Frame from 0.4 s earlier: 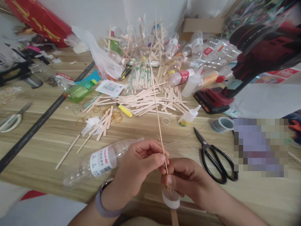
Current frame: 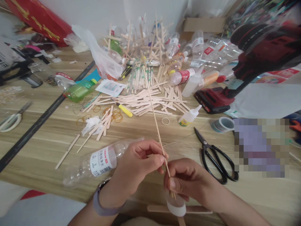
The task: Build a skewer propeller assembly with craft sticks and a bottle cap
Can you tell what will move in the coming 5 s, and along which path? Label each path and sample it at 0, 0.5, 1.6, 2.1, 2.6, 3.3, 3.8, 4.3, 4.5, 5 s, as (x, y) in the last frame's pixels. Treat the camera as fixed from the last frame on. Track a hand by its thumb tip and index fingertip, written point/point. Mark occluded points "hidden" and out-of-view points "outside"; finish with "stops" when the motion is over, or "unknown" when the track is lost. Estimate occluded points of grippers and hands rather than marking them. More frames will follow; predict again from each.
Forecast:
wooden skewer with white bottle cap and craft stick propeller: (164, 154) (162, 153) (163, 151) (163, 151) (168, 154) (172, 155) stops
thin string: (176, 142) (175, 142) (175, 142) (175, 142) (178, 142) (182, 139) stops
left hand: (164, 159)/(166, 163) (164, 157)/(164, 161) (165, 156)/(166, 158) (165, 158)/(167, 159) (169, 160)/(169, 165) (172, 163)/(171, 170) (172, 163)/(170, 171) (175, 164)/(172, 173) (174, 165)/(173, 171) (173, 163)/(174, 171)
right hand: (166, 184)/(171, 194) (166, 182)/(169, 192) (164, 178)/(172, 185) (165, 178)/(171, 185) (169, 157)/(174, 176) (172, 156)/(177, 174) (172, 157)/(177, 173) stops

